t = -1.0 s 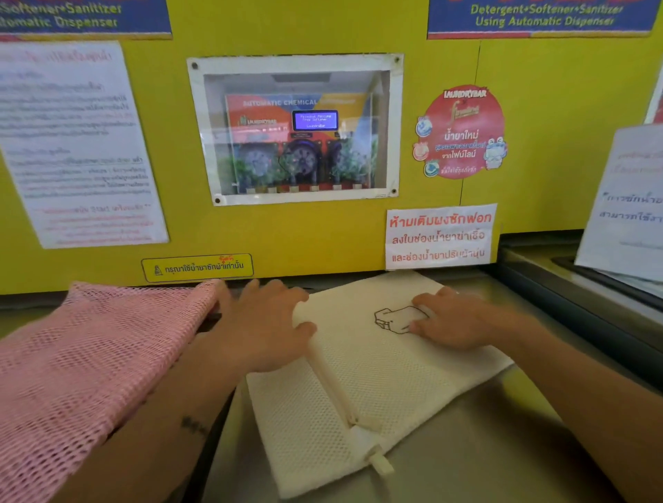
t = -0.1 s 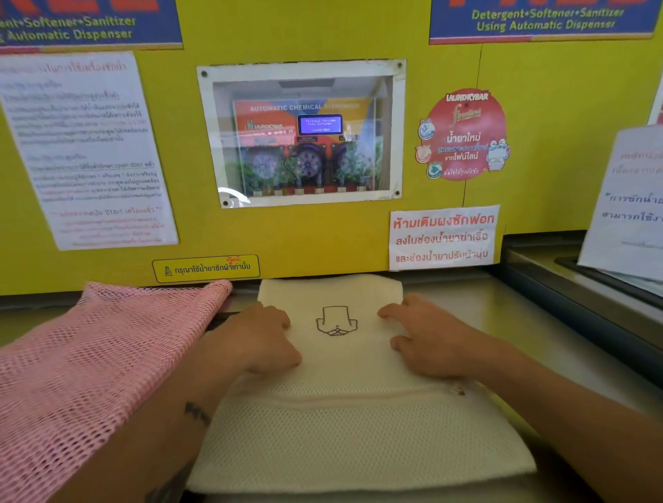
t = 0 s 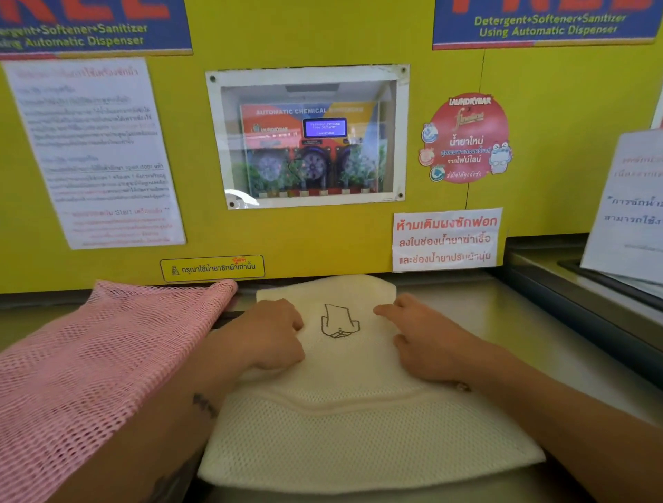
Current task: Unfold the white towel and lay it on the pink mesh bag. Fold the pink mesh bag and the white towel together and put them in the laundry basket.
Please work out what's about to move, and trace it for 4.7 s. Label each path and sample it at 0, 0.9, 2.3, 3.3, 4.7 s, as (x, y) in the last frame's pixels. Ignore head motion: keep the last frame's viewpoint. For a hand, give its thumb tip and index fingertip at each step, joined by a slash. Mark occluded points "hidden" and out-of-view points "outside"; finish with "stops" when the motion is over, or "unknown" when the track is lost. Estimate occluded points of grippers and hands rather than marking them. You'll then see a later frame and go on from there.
white mesh towel with shirt print: (357, 384) (49, 439) outside hidden outside
pink mesh bag: (104, 368) (104, 368) outside (80, 348) outside
left hand: (302, 350)/(304, 319) outside/(11, 380) outside (49, 316)/(37, 293) outside
right hand: (392, 335)/(372, 301) (74, 388)/(103, 355) outside (108, 287)/(104, 269) (7, 383)/outside

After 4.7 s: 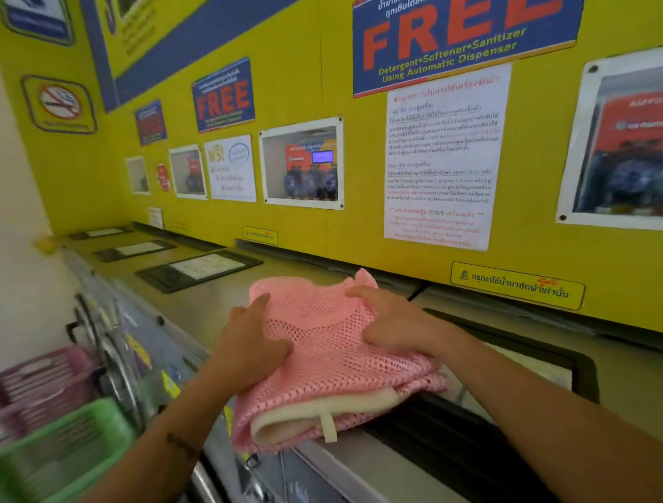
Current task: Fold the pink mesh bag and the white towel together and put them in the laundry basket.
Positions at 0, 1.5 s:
white mesh towel with shirt print: (323, 409) outside
pink mesh bag: (326, 353) outside
left hand: (289, 343)/(262, 295) outside
right hand: (369, 335)/(342, 293) outside

